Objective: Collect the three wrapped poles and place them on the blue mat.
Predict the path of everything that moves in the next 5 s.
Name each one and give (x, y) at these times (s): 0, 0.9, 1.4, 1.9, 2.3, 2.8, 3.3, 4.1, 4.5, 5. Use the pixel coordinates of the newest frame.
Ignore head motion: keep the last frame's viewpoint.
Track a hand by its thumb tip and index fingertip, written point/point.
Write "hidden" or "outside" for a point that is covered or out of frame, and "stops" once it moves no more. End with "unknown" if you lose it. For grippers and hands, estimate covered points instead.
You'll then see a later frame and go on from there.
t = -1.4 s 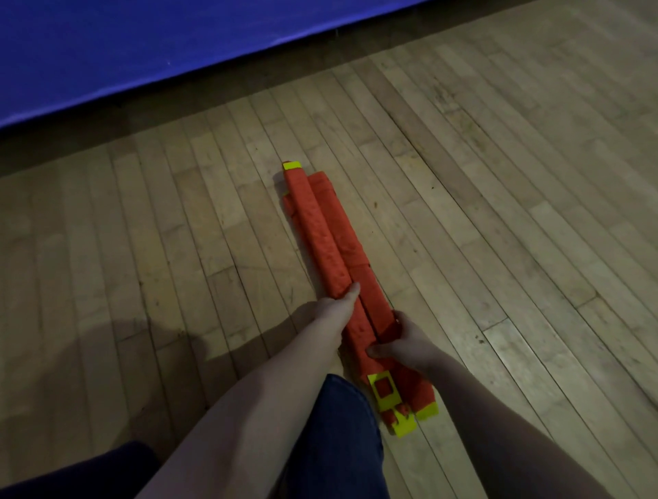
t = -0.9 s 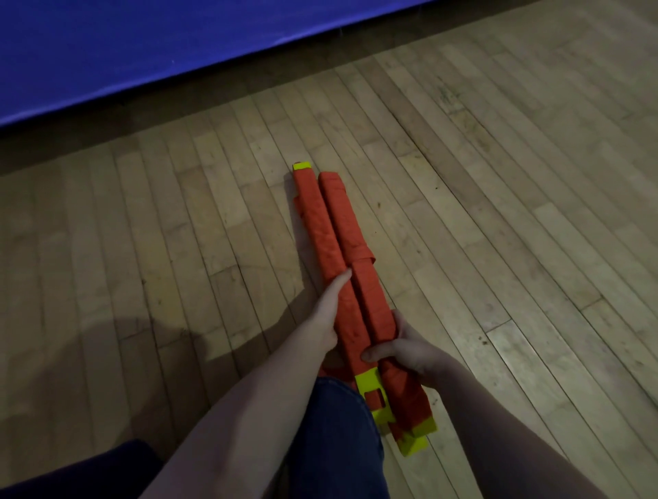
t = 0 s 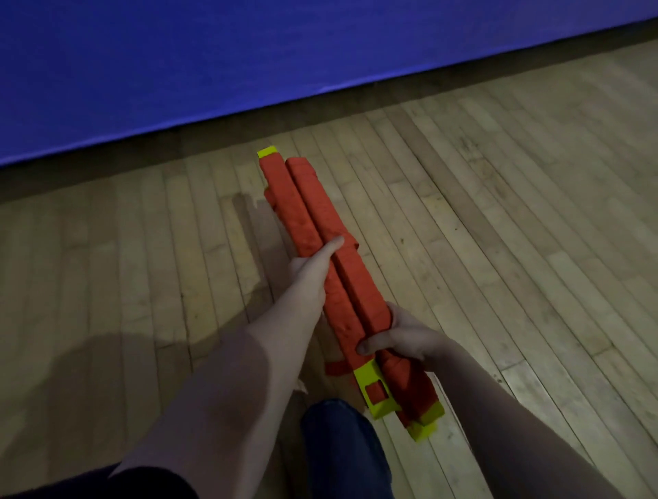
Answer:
bundle of red-wrapped yellow poles: (342, 283) (169, 98) hidden hidden hidden hidden hidden hidden hidden hidden
left hand: (349, 242)/(335, 252) (145, 5)/(167, 80) unknown
right hand: (360, 359)/(352, 319) (200, 185)/(206, 151) unknown

